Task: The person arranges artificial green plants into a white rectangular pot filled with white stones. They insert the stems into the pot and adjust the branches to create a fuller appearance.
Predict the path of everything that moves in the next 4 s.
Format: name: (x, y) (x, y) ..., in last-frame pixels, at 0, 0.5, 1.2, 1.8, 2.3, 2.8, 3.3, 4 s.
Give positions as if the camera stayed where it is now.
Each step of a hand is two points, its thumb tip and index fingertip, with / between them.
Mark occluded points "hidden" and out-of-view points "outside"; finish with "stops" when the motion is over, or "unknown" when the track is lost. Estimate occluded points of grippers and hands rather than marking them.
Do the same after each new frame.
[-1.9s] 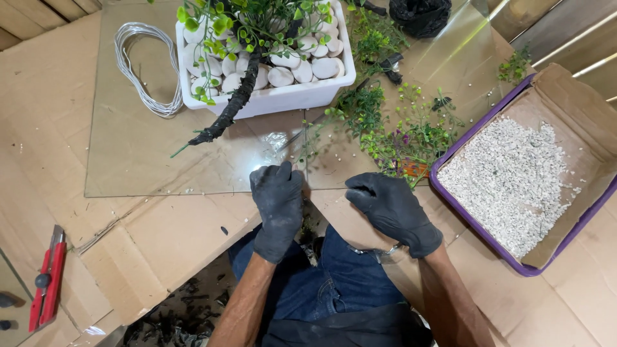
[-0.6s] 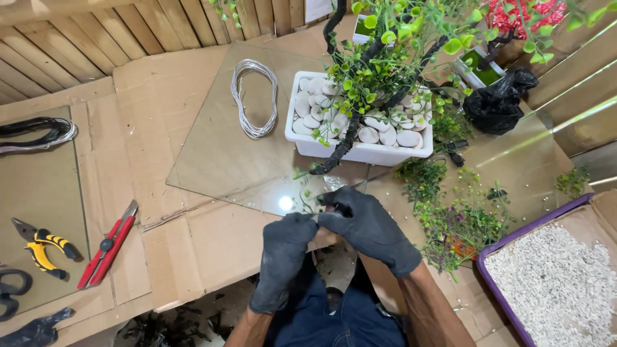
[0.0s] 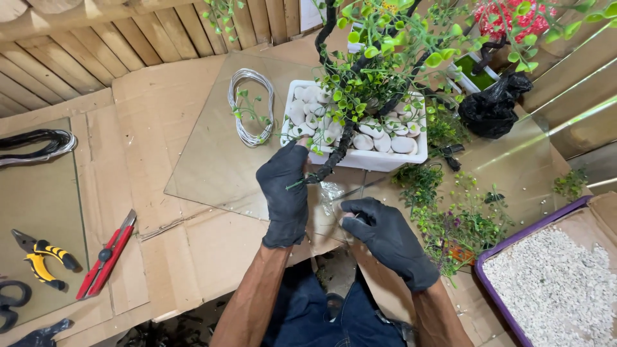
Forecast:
green artificial leaf sprig: (256, 116) (290, 116) (292, 120) (291, 120) (297, 117) (308, 120) (317, 122) (319, 127)
left hand: (308, 141)/(310, 146) (339, 145)/(333, 140) (340, 147)/(336, 137) (336, 152)/(333, 137) (338, 144)/(335, 132) (331, 145)/(332, 131) (335, 144)/(328, 131) (344, 147)/(332, 136)
right hand: (344, 213)/(342, 203) (356, 207)/(355, 198) (357, 155)/(363, 139) (353, 154)/(360, 136) (353, 154)/(359, 134) (349, 152)/(358, 135) (346, 148)/(357, 130) (348, 147)/(358, 130)

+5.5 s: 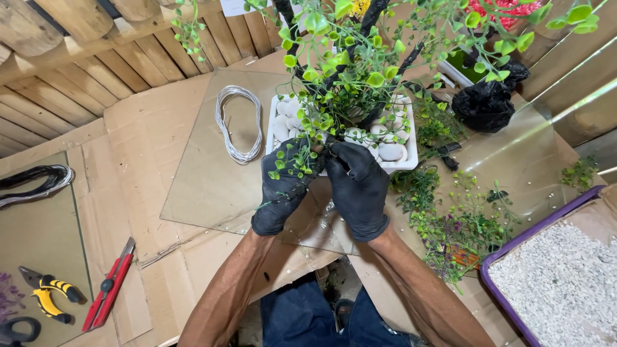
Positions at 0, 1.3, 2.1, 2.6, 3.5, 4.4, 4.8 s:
green artificial leaf sprig: (295, 156) (282, 152) (287, 154) (292, 159) (270, 155) stops
artificial sprig with bright green leaves: hidden hidden hidden hidden hidden (481, 214) (487, 171)
left hand: (308, 161)/(306, 140) (309, 167)/(317, 153) (323, 158)/(323, 151) (310, 157)/(303, 142) (304, 217)/(307, 210) (301, 241)/(306, 234) (417, 254)/(407, 233)
right hand: (331, 157)/(335, 145) (335, 164)/(341, 147) (331, 156)/(332, 142) (329, 158)/(330, 143) (490, 204)/(493, 196) (494, 214)/(498, 229) (469, 207)/(463, 219)

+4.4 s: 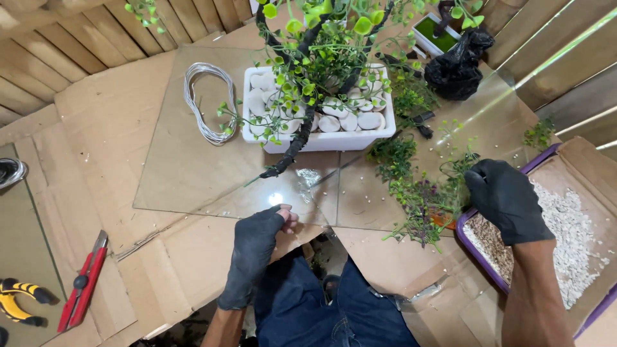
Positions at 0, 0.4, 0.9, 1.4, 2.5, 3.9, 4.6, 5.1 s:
artificial sprig with bright green leaves: (455, 173) (461, 126) (439, 125) (438, 104) (440, 159) (386, 152) (377, 130) (373, 130)
left hand: (285, 212)/(290, 206) (399, 212)/(389, 194) (441, 184)/(433, 171) (432, 163)/(435, 159) (393, 203)/(397, 208) (325, 177)/(329, 180) (305, 149)/(305, 138) (312, 145)/(307, 136)
right hand: (467, 172)/(471, 186) (445, 162)/(440, 175) (443, 163)/(444, 163) (461, 159)/(479, 138) (396, 205)/(403, 193) (341, 162)/(356, 150) (337, 133)/(338, 137) (341, 139)/(348, 132)

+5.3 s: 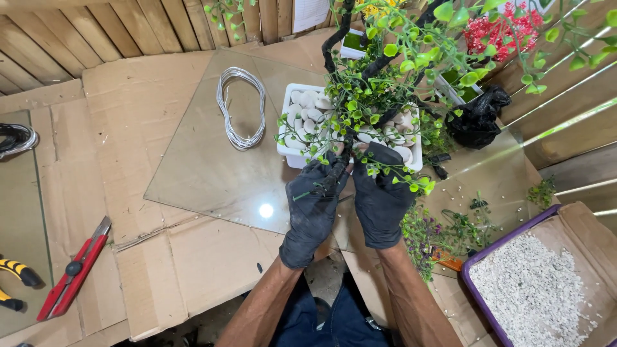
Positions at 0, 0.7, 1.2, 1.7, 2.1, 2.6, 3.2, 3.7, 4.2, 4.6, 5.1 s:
artificial sprig with bright green leaves: (393, 173) (378, 182) (376, 185) (376, 189) (376, 192) (406, 176) (400, 184) (391, 193) (383, 196) (383, 192) (383, 188)

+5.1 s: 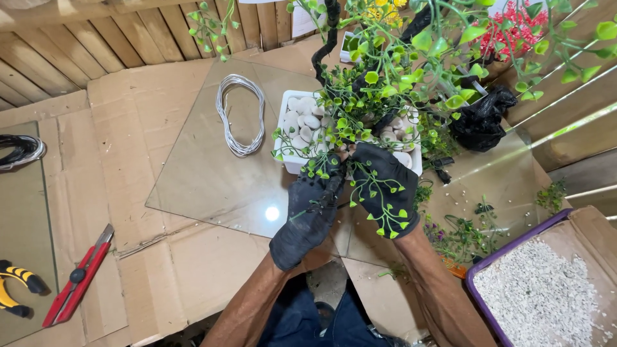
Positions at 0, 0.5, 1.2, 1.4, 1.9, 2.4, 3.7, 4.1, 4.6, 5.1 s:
artificial sprig with bright green leaves: (378, 197) (387, 210) stops
small green artificial leaf sprig: hidden hidden hidden hidden hidden hidden (409, 252) (409, 252) (373, 233) (413, 287)
bunch of green and purple artificial sprigs: (434, 238) (434, 238) (434, 238) (434, 238) (434, 238) (434, 238) (417, 239) (415, 228) (445, 240) (442, 244)
left hand: (338, 182)/(339, 168) (332, 195)/(335, 183) (308, 221)/(306, 209) (310, 225)/(309, 212) (314, 224)/(314, 212) (312, 230)/(312, 218) (340, 231)/(340, 226) (320, 230)/(320, 229) (353, 247)/(351, 238) (384, 296)/(384, 290)
right hand: (354, 169)/(356, 158) (383, 209)/(388, 199) (449, 238)/(452, 234) (450, 236)/(453, 235) (476, 244)/(479, 236) (432, 258)/(437, 252) (447, 257)/(446, 235) (408, 246)/(406, 238) (452, 255)/(446, 222) (392, 288)/(391, 278)

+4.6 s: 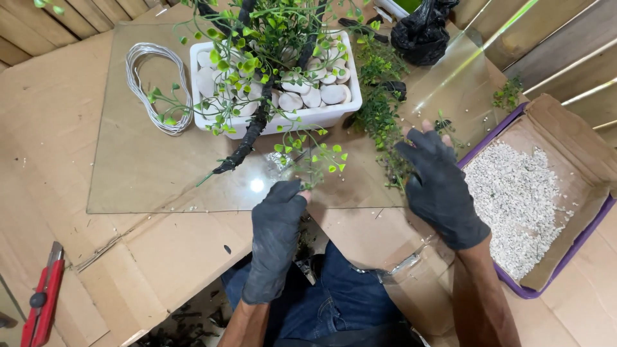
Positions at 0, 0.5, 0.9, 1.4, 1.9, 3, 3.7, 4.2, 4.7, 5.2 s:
small green artificial leaf sprig: (310, 175) (363, 219) (345, 233) (210, 234) (122, 189) (170, 155) (173, 153) (172, 151) (171, 148) (179, 147)
left hand: (307, 195)/(305, 187) (343, 235)/(344, 228) (337, 233)/(330, 244) (275, 222)/(273, 230) (204, 161)/(213, 149) (244, 144)/(234, 131) (246, 135)/(243, 127) (248, 127)/(242, 126) (250, 126)/(246, 125) (253, 129)/(248, 124)
right hand: (409, 178)/(397, 146) (355, 224)/(354, 215) (344, 231)/(342, 222) (315, 236)/(314, 212) (294, 224)/(291, 210) (291, 219)/(287, 206) (279, 170)/(282, 142) (275, 159)/(282, 134) (269, 148)/(276, 123) (261, 141)/(268, 121)

